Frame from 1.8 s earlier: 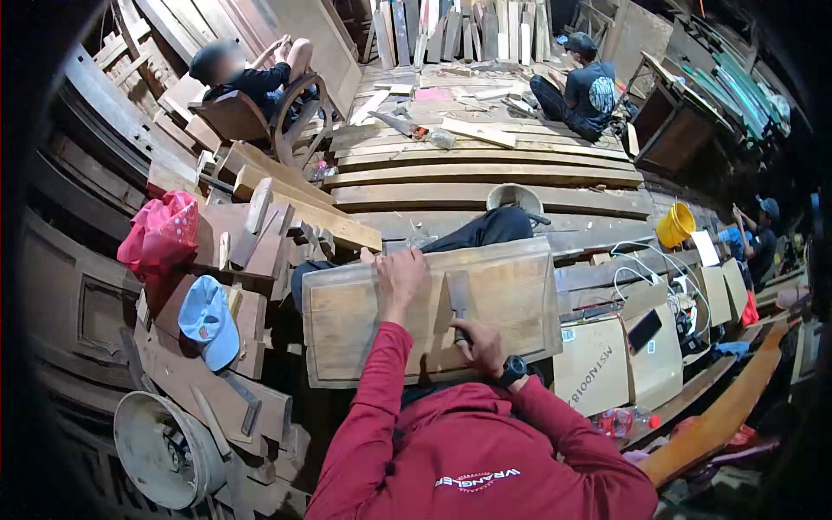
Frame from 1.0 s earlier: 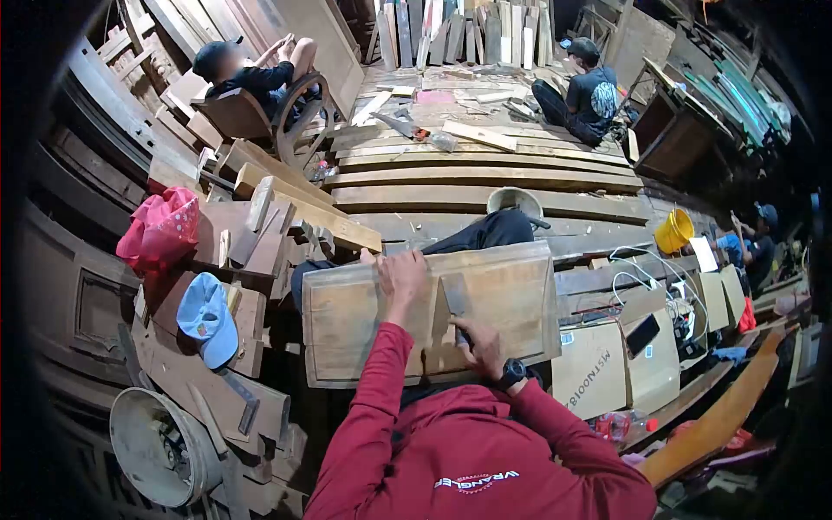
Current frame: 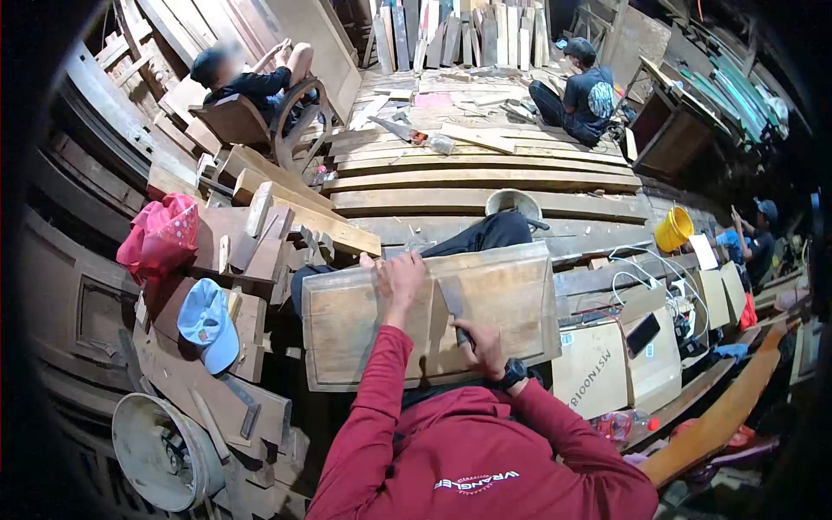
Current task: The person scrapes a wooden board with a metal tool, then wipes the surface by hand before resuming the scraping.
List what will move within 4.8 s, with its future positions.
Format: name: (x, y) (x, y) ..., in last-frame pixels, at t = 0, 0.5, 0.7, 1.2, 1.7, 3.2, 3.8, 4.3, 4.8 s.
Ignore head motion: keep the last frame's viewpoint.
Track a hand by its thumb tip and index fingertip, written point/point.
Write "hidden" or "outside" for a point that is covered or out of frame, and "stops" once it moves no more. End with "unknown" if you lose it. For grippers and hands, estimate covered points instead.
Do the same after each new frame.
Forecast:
left hand: (414, 251)/(407, 263) (410, 246)/(409, 246) (440, 243)/(453, 241) (416, 383)/(475, 450) (396, 256)/(392, 250) (403, 264)/(398, 263) (402, 264)/(399, 261) (395, 268)/(395, 256) (385, 272)/(391, 258)

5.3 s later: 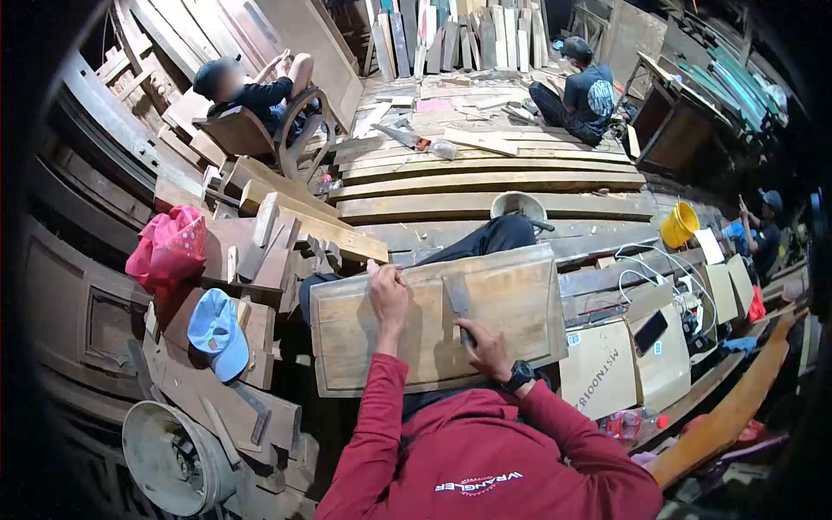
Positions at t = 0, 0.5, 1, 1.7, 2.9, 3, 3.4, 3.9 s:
left hand: (393, 275)/(397, 277) (394, 273)/(397, 277) (396, 278)/(397, 282) (398, 279)/(401, 283) outside/(394, 491) outside outside outside/(369, 495)

